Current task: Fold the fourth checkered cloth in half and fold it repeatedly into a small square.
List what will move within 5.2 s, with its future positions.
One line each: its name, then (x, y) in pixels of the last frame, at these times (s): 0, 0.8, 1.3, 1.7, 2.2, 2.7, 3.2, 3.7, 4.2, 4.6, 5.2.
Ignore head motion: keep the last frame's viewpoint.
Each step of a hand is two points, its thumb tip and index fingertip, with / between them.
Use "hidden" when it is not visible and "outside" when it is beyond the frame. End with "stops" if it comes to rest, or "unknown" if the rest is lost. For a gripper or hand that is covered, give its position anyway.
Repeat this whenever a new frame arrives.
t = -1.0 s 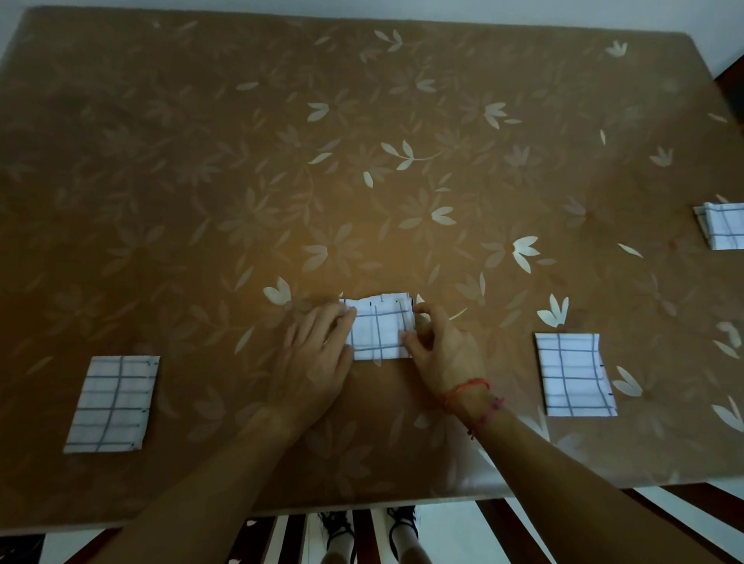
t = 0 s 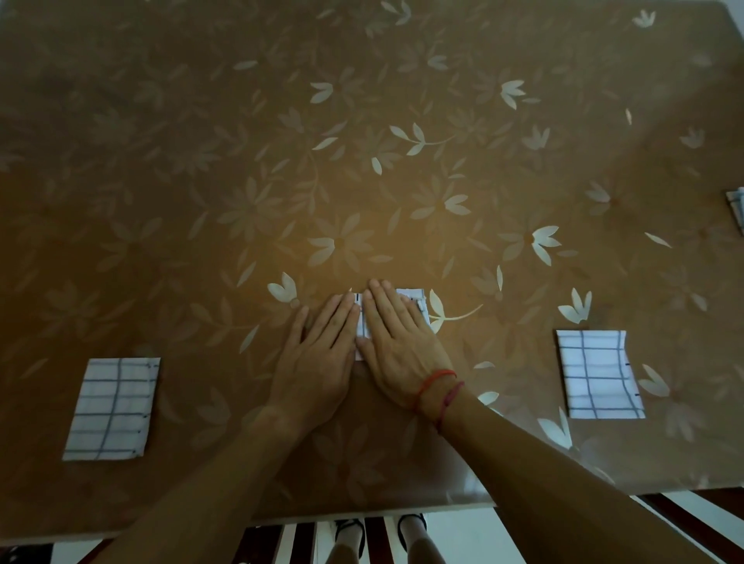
folded white checkered cloth: (386, 324) (386, 324) (386, 343) (387, 339) (399, 324) (121, 474) hidden hidden hidden outside outside
left hand: (346, 341)/(351, 309) (354, 326)/(367, 287) (356, 326)/(364, 312) (369, 327)/(368, 302) (330, 337)/(341, 311) outside unknown
right hand: (364, 332)/(372, 296) (402, 340)/(400, 278) (405, 341)/(409, 305) (397, 315)/(406, 317) (447, 330)/(453, 337) (211, 432)/(186, 423) unknown

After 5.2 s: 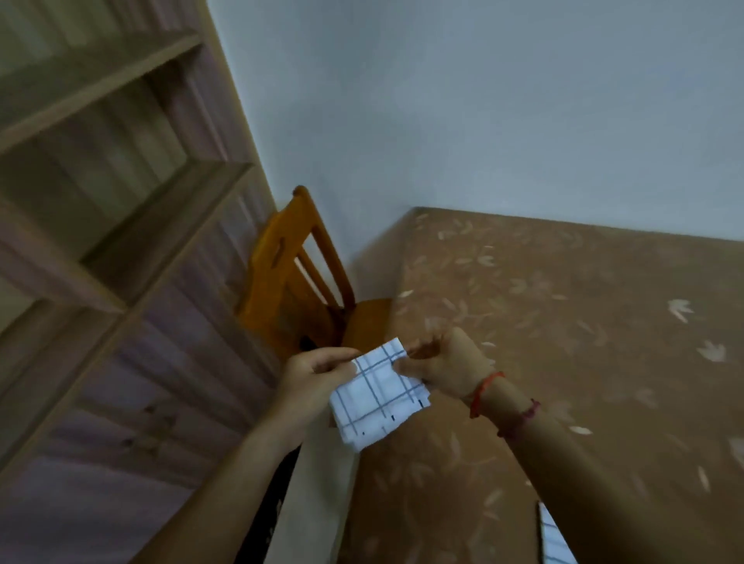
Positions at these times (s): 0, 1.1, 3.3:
folded white checkered cloth: (379, 393) (468, 295) (466, 278)
left hand: (353, 365)/(358, 352) (444, 283)/(442, 279) (454, 281)/(460, 264)
right hand: (396, 362)/(395, 362) (493, 296)/(496, 287) (473, 279)/(482, 263)

